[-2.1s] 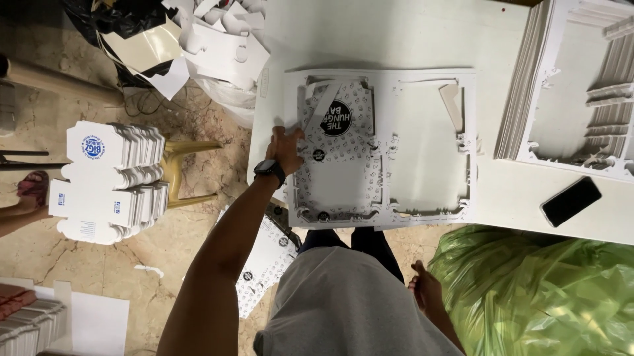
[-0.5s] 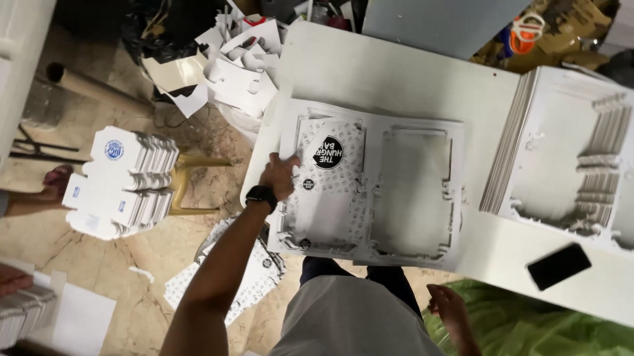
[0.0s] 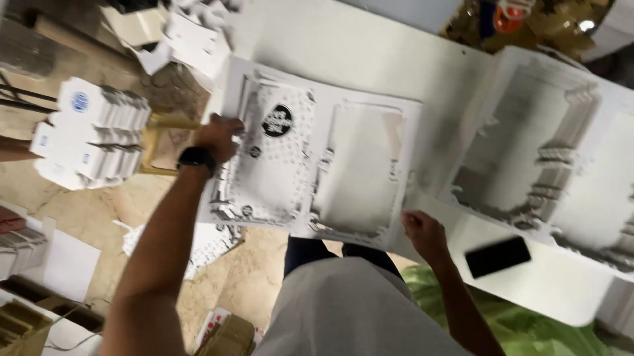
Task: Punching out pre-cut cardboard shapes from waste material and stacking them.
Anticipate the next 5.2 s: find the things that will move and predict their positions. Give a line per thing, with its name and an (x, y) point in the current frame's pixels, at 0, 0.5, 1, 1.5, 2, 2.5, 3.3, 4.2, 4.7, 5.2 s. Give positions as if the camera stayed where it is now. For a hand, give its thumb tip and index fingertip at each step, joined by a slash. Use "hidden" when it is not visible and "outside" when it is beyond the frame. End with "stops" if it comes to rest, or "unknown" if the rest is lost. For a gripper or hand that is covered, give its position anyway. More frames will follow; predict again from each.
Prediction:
thick stack of white cardboard cut-out frames: (317, 156) (329, 160) (345, 159) (333, 150) (327, 157) (326, 154) (329, 159) (291, 215) (300, 210) (317, 188)
left hand: (235, 142)/(238, 130) (251, 168)/(272, 152) (253, 175)/(308, 153) (243, 155)/(276, 130) (239, 146)/(268, 125) (247, 130)/(232, 157) (195, 192)/(227, 156) (171, 278)/(181, 241) (171, 253)/(184, 216) (218, 218)/(222, 195)
right hand: (402, 217)/(403, 222) (393, 189)/(394, 162) (398, 186)/(401, 159) (406, 187)/(414, 170) (396, 182)/(397, 160) (393, 186)/(395, 165) (416, 194)/(414, 166) (408, 207)/(395, 185) (427, 198)/(408, 170) (414, 184)/(400, 162)

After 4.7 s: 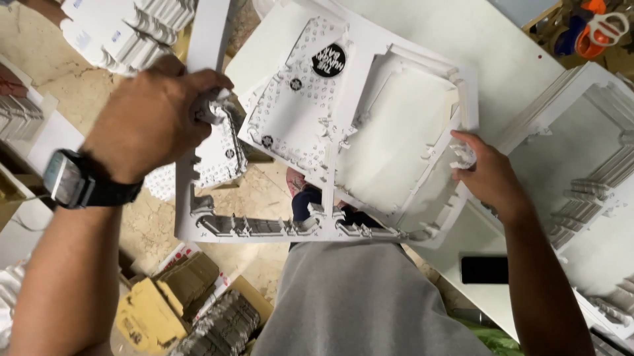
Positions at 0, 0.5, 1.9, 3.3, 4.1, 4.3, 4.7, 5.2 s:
left hand: (200, 120)/(225, 86) (239, 127)/(251, 106) (251, 130)/(267, 109) (257, 131)/(271, 108) (254, 133)/(265, 118) stops
right hand: (461, 171)/(450, 139) (444, 162)/(437, 136) (339, 137)/(335, 133) (337, 142)/(334, 134) (430, 155)/(425, 136) (427, 158)/(423, 136) (430, 153)/(439, 121) (439, 152)/(453, 118)

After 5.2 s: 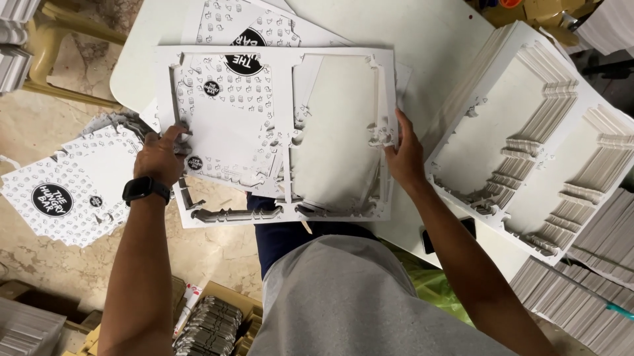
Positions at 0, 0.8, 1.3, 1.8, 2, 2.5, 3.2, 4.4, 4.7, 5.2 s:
thick stack of white cardboard cut-out frames: (286, 136) (285, 137) (285, 135) (284, 135) (285, 133) (283, 136) (305, 179) (582, 190) (577, 165) (569, 164)
left hand: (179, 160)/(182, 136) (177, 159)/(184, 136) (177, 158)/(184, 134) (175, 159)/(183, 135) (181, 159)/(185, 133) (174, 155)/(185, 131) (109, 272)/(115, 230) (529, 145)/(545, 125) (537, 119)/(550, 100) (528, 116)/(545, 96)
right hand: (388, 147)/(396, 109) (393, 150)/(401, 123) (387, 151)/(398, 131) (376, 146)/(370, 126) (374, 148)/(372, 126) (381, 149)/(375, 126) (470, 187)/(471, 148) (610, 239)/(621, 213) (593, 213)/(606, 187) (586, 214)/(596, 188)

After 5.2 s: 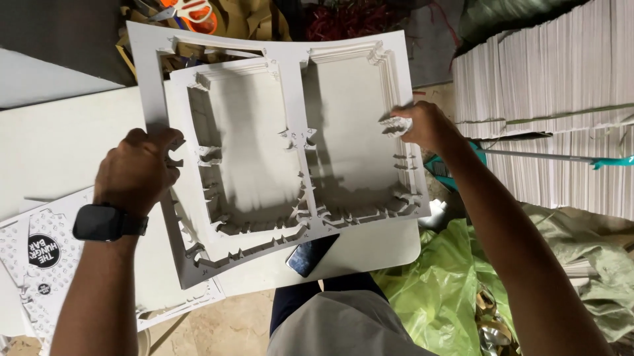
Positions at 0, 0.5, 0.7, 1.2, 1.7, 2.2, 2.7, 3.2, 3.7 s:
thick stack of white cardboard cut-out frames: (299, 139) (299, 136) (301, 137) (311, 135) (285, 144) stops
thin bunch of white cardboard waste frames: (114, 259) (114, 259) (114, 259) (114, 259) (114, 259) (107, 255) (101, 262) (54, 275) (55, 281)
left hand: (170, 170)/(177, 140) (188, 158)/(195, 138) (203, 164)/(205, 141) (210, 149)/(217, 121) (177, 280)/(169, 272) (50, 338)/(37, 336) (43, 288)/(45, 287) outside (5, 353)/(8, 338)
right hand: (405, 139)/(392, 110) (404, 140)/(393, 111) (405, 139)/(392, 109) (403, 135)/(386, 113) (337, 187)/(337, 170) (192, 242)/(212, 225) (127, 246)/(135, 244) (115, 247)/(128, 239) (119, 300)/(132, 268)

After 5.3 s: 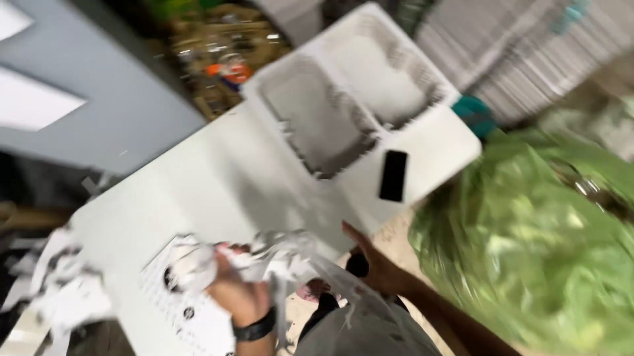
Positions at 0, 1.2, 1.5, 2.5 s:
thin bunch of white cardboard waste frames: (260, 262) (357, 317) outside outside
left hand: (218, 251)/(224, 251) (259, 338)/(236, 306) outside/(413, 345) outside
right hand: (354, 288)/(347, 227) (347, 281)/(338, 273) (382, 339)/(385, 334) outside

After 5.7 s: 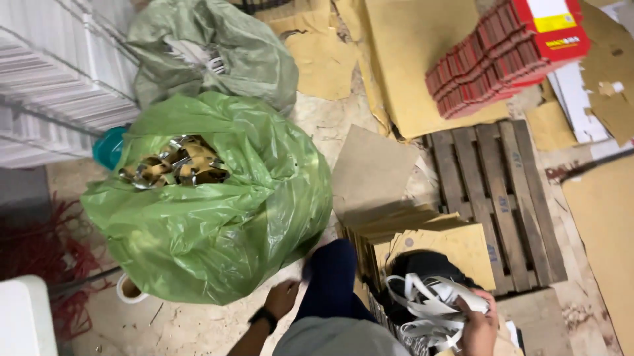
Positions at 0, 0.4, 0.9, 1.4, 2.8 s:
thin bunch of white cardboard waste frames: (436, 309) (402, 190) (367, 68) outside (248, 6)
left hand: (298, 284)/(298, 288) (314, 169)/(317, 169) (285, 76)/(285, 76) (225, 80)/(209, 77) (191, 93)/(196, 98)

